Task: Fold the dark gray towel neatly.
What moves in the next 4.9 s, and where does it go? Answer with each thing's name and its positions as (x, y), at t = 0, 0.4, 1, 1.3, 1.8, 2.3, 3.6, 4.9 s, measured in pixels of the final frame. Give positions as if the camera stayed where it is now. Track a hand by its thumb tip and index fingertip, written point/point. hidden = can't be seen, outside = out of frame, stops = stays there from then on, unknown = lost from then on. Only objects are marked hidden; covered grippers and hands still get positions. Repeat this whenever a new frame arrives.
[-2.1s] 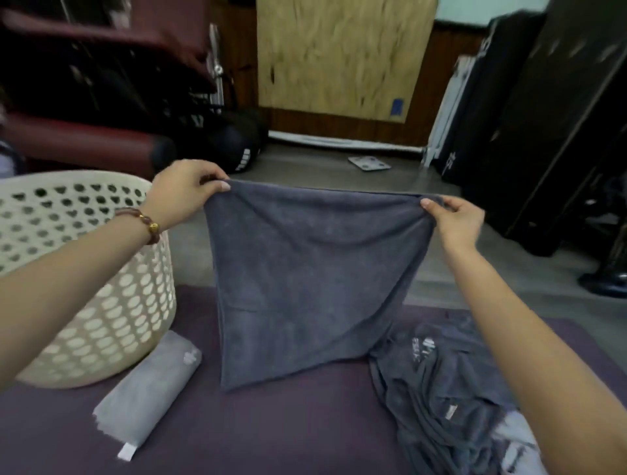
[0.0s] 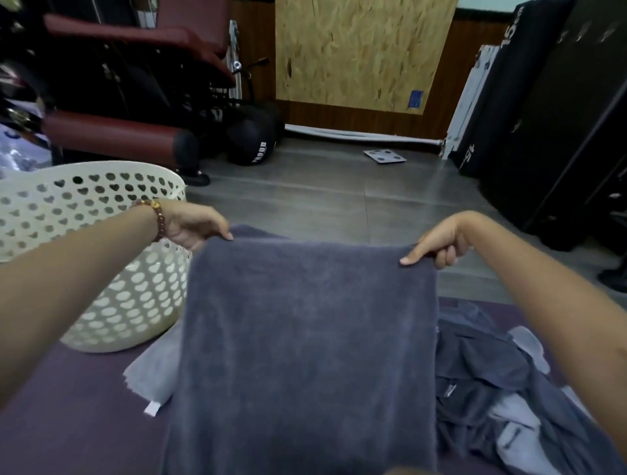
dark gray towel: (309, 353) (308, 362) (308, 364) (314, 378) (309, 364) (307, 365) (289, 385) (294, 347)
right hand: (397, 269)/(412, 278) (369, 277)/(371, 278) (310, 307)/(312, 292) (344, 304)/(360, 292) (358, 413)/(375, 393) (394, 428)/(407, 420) outside (369, 410)/(366, 398)

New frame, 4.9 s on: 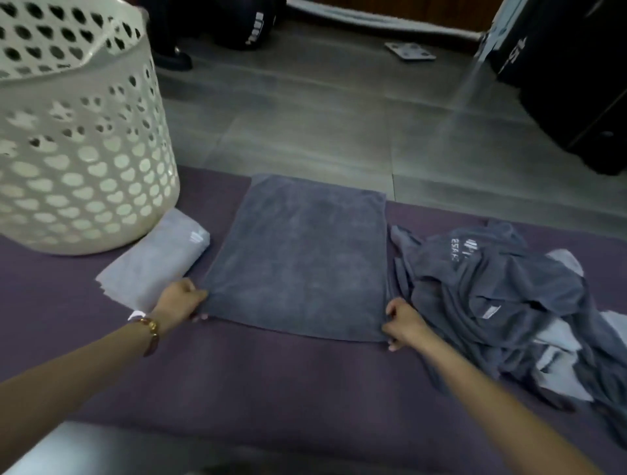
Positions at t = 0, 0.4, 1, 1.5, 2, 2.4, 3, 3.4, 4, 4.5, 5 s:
dark gray towel: (306, 260) (304, 278) (302, 315) (300, 289) (303, 287) stops
left hand: (200, 295)/(198, 302) (200, 344)/(221, 315) (203, 346)/(204, 335) (223, 248)/(220, 249) (231, 234)/(226, 242) (226, 227)/(221, 229) (259, 232)/(253, 211) (263, 245)/(261, 224) (260, 309)/(266, 286) (219, 308)/(212, 300) (220, 301)/(207, 318)
right hand: (392, 330)/(390, 318) (398, 349)/(365, 323) (395, 346)/(386, 354) (375, 268)/(383, 273) (379, 249)/(385, 258) (390, 243)/(395, 248) (347, 252)/(363, 229) (354, 257)/(365, 239) (340, 325)/(339, 298) (385, 322)/(398, 314) (387, 322)/(390, 327)

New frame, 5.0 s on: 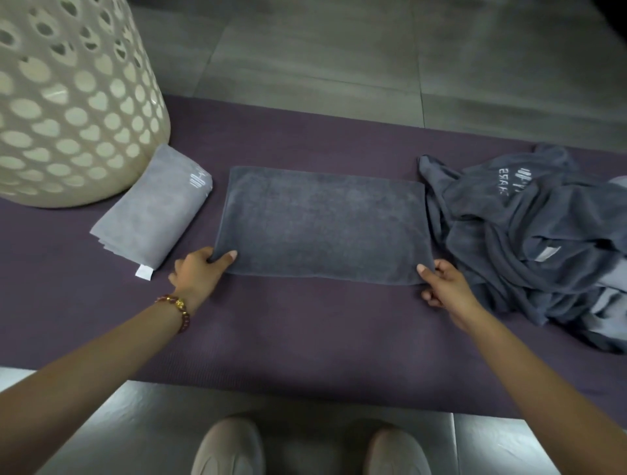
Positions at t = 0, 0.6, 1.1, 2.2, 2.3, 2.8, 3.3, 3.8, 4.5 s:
dark gray towel: (325, 225) (323, 225) (324, 220) (323, 228) (325, 229) (327, 225) (299, 222) (288, 215) (274, 225)
left hand: (231, 249)/(219, 268) (228, 249)/(206, 258) (296, 270)/(302, 245) (268, 194)/(259, 168) (269, 194)/(257, 168) (246, 236)/(238, 208) (252, 202)/(258, 201) (267, 223)/(261, 197) (234, 225)/(223, 233)
right hand: (419, 265)/(422, 271) (423, 258)/(432, 266) (323, 267)/(328, 233) (398, 211)/(416, 191) (401, 218)/(419, 198) (411, 259)/(437, 248) (326, 196)/(351, 165) (306, 245)/(309, 214) (268, 174)/(271, 151)

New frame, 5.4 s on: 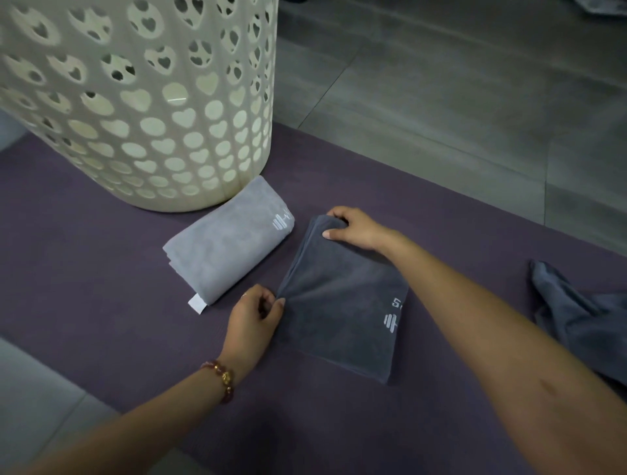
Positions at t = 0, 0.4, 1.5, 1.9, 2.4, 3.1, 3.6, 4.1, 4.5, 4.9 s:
dark gray towel: (341, 299) (344, 295) (346, 300) (352, 273) (346, 296) (350, 318) (344, 370) (350, 367) (353, 320) (360, 329)
left hand: (281, 300)/(273, 309) (280, 297)/(273, 303) (352, 270)/(352, 227) (335, 327)/(348, 288) (283, 350)/(303, 301) (280, 348)/(300, 330) (257, 424)/(302, 374) (291, 390)/(274, 372) (305, 285)/(296, 309) (329, 311)/(319, 297)
right hand: (322, 231)/(320, 226) (326, 221)/(323, 219) (363, 275)/(380, 237) (334, 321)/(338, 285) (377, 373)/(383, 327) (403, 395)/(393, 385) (408, 449)/(382, 398) (405, 426)/(388, 399) (415, 322)/(399, 337) (418, 335)/(417, 306)

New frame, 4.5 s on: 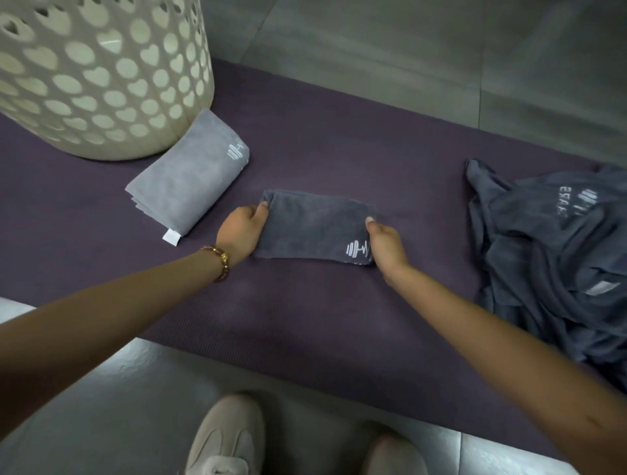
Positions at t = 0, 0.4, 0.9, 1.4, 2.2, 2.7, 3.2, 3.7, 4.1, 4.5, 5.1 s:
dark gray towel: (313, 227) (320, 224) (320, 214) (319, 204) (328, 201) (331, 196) (325, 204) (322, 207) (321, 199) (319, 202) (328, 205)
left hand: (266, 202)/(262, 225) (289, 217)/(277, 204) (293, 202)/(281, 202) (286, 186)/(278, 184) (327, 233)/(332, 202) (328, 232)/(331, 197) (296, 206)/(293, 184) (291, 199)/(289, 191) (291, 187)/(283, 186) (289, 179)/(277, 183) (300, 196)/(292, 172)
right hand: (367, 220)/(356, 236) (368, 226)/(364, 201) (360, 220)/(368, 216) (365, 203)/(373, 202) (346, 206)/(362, 184) (327, 216)/(343, 192) (342, 227)/(381, 197) (354, 207)/(363, 205) (358, 204)/(363, 207) (362, 199)/(365, 202) (358, 199)/(372, 203)

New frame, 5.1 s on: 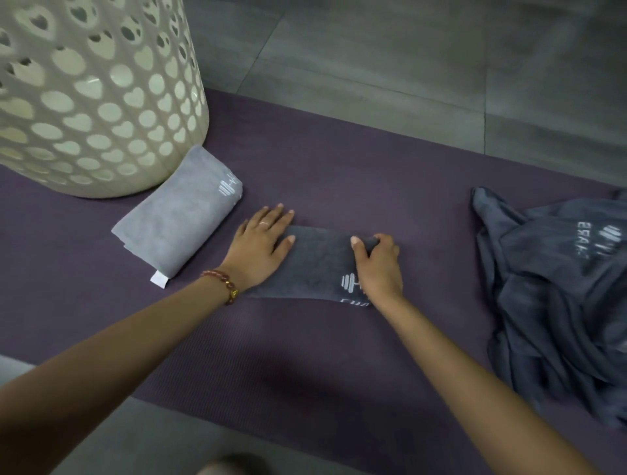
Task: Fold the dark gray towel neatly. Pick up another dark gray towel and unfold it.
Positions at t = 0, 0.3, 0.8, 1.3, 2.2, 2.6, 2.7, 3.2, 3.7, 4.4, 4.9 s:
dark gray towel: (315, 264) (312, 264) (168, 187) (169, 206) (160, 200) (172, 216) stops
dark gray towel: (590, 276) (590, 276) (590, 276) (590, 276) (590, 276) (590, 276) (590, 276) outside (462, 280) (592, 70) outside
left hand: (293, 237)/(286, 208) (279, 252)/(251, 251) (121, 215)/(146, 213) (136, 220)/(114, 238) (147, 222)/(96, 204) (375, 254)/(377, 238) (422, 273)/(433, 258) (489, 337)/(540, 256) (413, 200)/(419, 206) outside outside
right hand: (356, 237)/(371, 239) (343, 259)/(346, 264) (173, 137)/(178, 116) (189, 150)/(210, 151) (190, 199)/(191, 148) (459, 253)/(474, 220) (543, 295)/(582, 260) (498, 302)/(510, 301) (505, 351)/(526, 310) unknown

